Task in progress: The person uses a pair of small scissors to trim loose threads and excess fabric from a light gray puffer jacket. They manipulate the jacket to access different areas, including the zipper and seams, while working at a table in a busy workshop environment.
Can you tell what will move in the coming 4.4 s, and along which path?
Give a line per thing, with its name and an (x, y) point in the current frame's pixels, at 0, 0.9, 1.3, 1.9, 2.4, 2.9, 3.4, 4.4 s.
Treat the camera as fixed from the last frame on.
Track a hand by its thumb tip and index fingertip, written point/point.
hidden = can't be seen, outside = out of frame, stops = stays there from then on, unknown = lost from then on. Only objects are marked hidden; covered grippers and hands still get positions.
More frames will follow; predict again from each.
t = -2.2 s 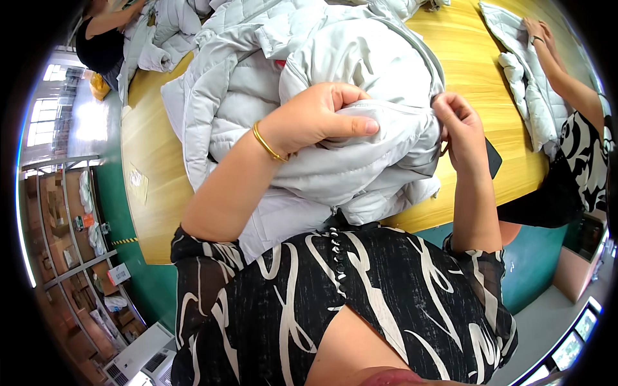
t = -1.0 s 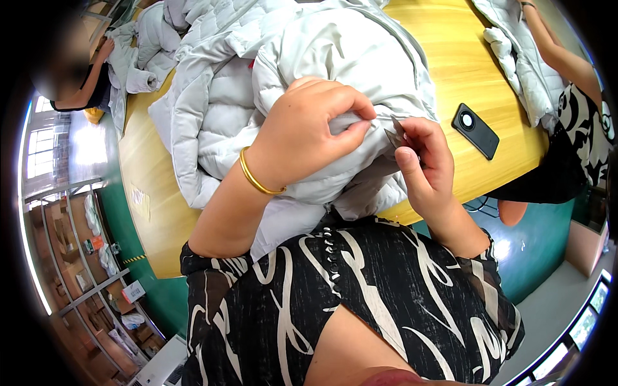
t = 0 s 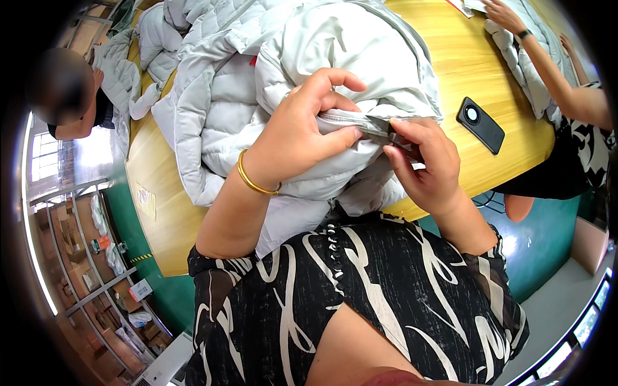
light gray puffer jacket: (304, 106) (302, 107) (317, 97) (332, 96) (339, 100) (320, 114) (316, 116) (313, 110)
small thread scissors: (398, 141) hidden hidden (445, 91) (463, 82) (445, 66) (447, 72) (447, 66)
left hand: (356, 137)/(358, 87) (358, 137)/(359, 89) (354, 138)/(359, 95) (340, 161)/(339, 148) (409, 162)/(395, 148) (387, 147)/(381, 151) (387, 153)/(384, 155) (393, 147)/(386, 144)
right hand: (389, 147)/(396, 123) (413, 142)/(418, 123) (439, 143)/(448, 119) (426, 91)/(426, 84) (438, 84)/(434, 88) (420, 70)/(416, 68) (421, 77)/(418, 74) (426, 66)/(421, 66)

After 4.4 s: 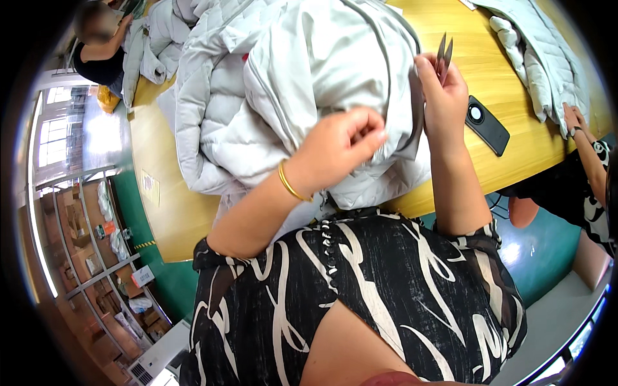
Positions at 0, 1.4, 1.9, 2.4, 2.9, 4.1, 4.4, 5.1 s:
light gray puffer jacket: (304, 101) (313, 99) (301, 86) (299, 93) (308, 90) (308, 111) (306, 113) (297, 120)
small thread scissors: (443, 59) (486, 102) (418, 91) (411, 97) (429, 67) (439, 81) (442, 72) (460, 71)
left hand: (383, 141)/(377, 138) (338, 46)/(353, 58) (325, 25)/(344, 33) (347, 75)/(346, 21) (372, 110)/(358, 90) (384, 95)/(381, 51) (383, 115)/(366, 70) (382, 97)/(364, 86)
right hand: (421, 59)/(416, 58) (451, 77)/(461, 64) (377, 89)/(384, 79) (376, 87)/(380, 88) (388, 62)/(386, 65) (405, 77)/(404, 80) (406, 68)/(405, 72) (431, 61)/(428, 61)

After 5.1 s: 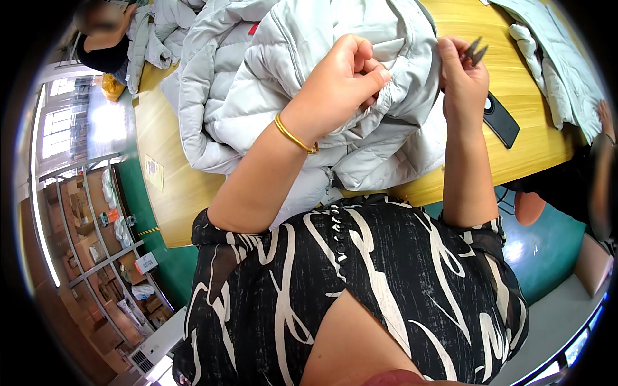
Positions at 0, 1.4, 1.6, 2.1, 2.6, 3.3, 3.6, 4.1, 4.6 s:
light gray puffer jacket: (304, 96) (306, 112) (300, 103) (301, 96) (307, 95) (295, 91) (291, 88) (287, 95) (260, 91)
small thread scissors: (473, 54) (446, 87) (446, 135) (396, 153) (414, 165) (410, 173) (410, 161) (403, 158) (384, 77)
left hand: (393, 73)/(375, 62) (339, 61)/(314, 71) (366, 108)/(345, 102) (289, 26)/(282, 6) outside outside outside (207, 108)/(189, 103) (186, 107)/(201, 87)
right hand: (443, 42)/(440, 42) (420, 94)/(418, 92) (413, 113)/(409, 99) (376, 149)/(377, 138) (391, 159)/(392, 155) (382, 161)/(380, 154) (387, 155)/(387, 140) (384, 149)/(376, 135) (337, 59)/(329, 37)

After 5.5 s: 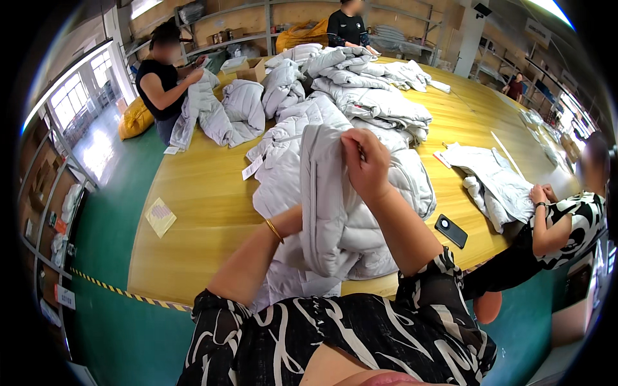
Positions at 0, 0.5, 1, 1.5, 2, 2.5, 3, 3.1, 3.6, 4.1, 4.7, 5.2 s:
light gray puffer jacket: (343, 203) (328, 210) (353, 188) (334, 206) (322, 213) (323, 202) (319, 196) (316, 196) (332, 211) (334, 215) (331, 213) (328, 210)
small thread scissors: (361, 152) (337, 186) (317, 214) (338, 212) (360, 211) (353, 224) (357, 224) (356, 206) (306, 137) (334, 137) (368, 138) (395, 226)
left hand: (321, 212)/(330, 201) (311, 198)/(317, 185) (321, 179)/(326, 169) (317, 179)/(322, 168) (326, 209)/(334, 196) (330, 218)/(336, 218) (296, 188)/(305, 188) (277, 181)/(287, 180) (316, 205)/(278, 172) (294, 222)/(271, 191) (286, 213)/(286, 192) (274, 162)/(281, 165)
right hand: (344, 141)/(345, 137) (267, 149)/(268, 147) (300, 216)/(310, 199) (295, 270)/(278, 255) (336, 202)/(344, 193) (331, 219)/(335, 219) (335, 214)/(339, 215) (333, 199)/(336, 199) (298, 139)/(302, 138) (331, 196)/(328, 180) (359, 150)/(357, 141) (384, 218)/(381, 212)

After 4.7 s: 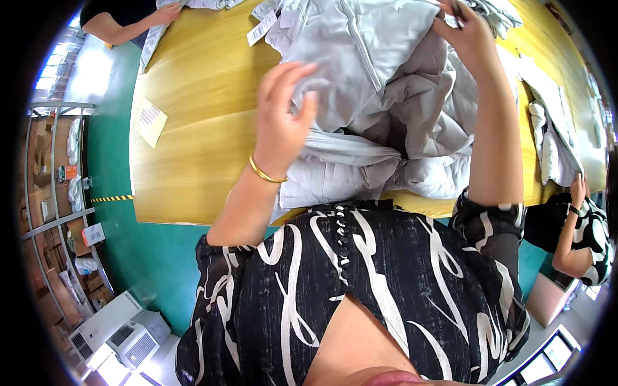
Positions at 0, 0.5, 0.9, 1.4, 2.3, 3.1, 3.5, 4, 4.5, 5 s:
light gray puffer jacket: (381, 101) (381, 100) (373, 98) (363, 91) (382, 100) (336, 98) (341, 95) (346, 91) (360, 88) (360, 95)
small thread scissors: (456, 13) (468, 150) (473, 181) (405, 105) (395, 20) (411, 18) (399, 89) (386, 116) (334, 148) (334, 162)
left hand: (315, 101)/(314, 69) (291, 23)/(303, 25) (279, 24)/(301, 21) (298, 22)/(314, 22) (340, 126)/(339, 112) (258, 140)/(267, 136) (264, 129)/(273, 124) (260, 116)/(270, 110) (237, 130)/(240, 121) (291, 104)/(286, 105)
right hand: (438, 24)/(436, 10) (455, 131)/(456, 124) (455, 139)/(454, 124) (370, 106)/(367, 111) (384, 31)/(395, 30) (382, 23)/(381, 16) (366, 81)/(353, 53) (345, 109)/(356, 68) (337, 143)/(326, 126) (338, 159)/(324, 140)

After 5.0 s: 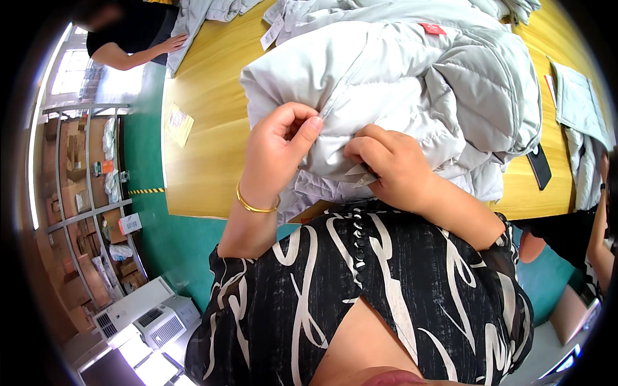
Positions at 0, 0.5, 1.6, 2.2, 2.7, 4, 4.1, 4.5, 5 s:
light gray puffer jacket: (386, 111) (390, 120) (396, 121) (412, 104) (391, 69) (399, 85) (391, 94) (382, 97) (408, 101)
small thread scissors: (362, 175) (399, 186) (402, 42) (396, 142) (472, 153) (520, 173) (469, 195) (406, 186) (418, 173)
left hand: (320, 121)/(316, 121) (343, 166)/(341, 166) (364, 202)/(370, 195) (377, 156)/(380, 134) outside (404, 130)/(406, 126) (381, 168)/(383, 154) (383, 142)/(387, 125) (413, 184)/(418, 180)
right hand: (367, 171)/(352, 155) (387, 178)/(380, 167) (402, 45)/(397, 31) (377, 121)/(367, 105) (451, 106)/(456, 83) (504, 149)/(502, 148) (457, 178)/(456, 175) (397, 180)/(399, 174) (400, 158)/(419, 153)

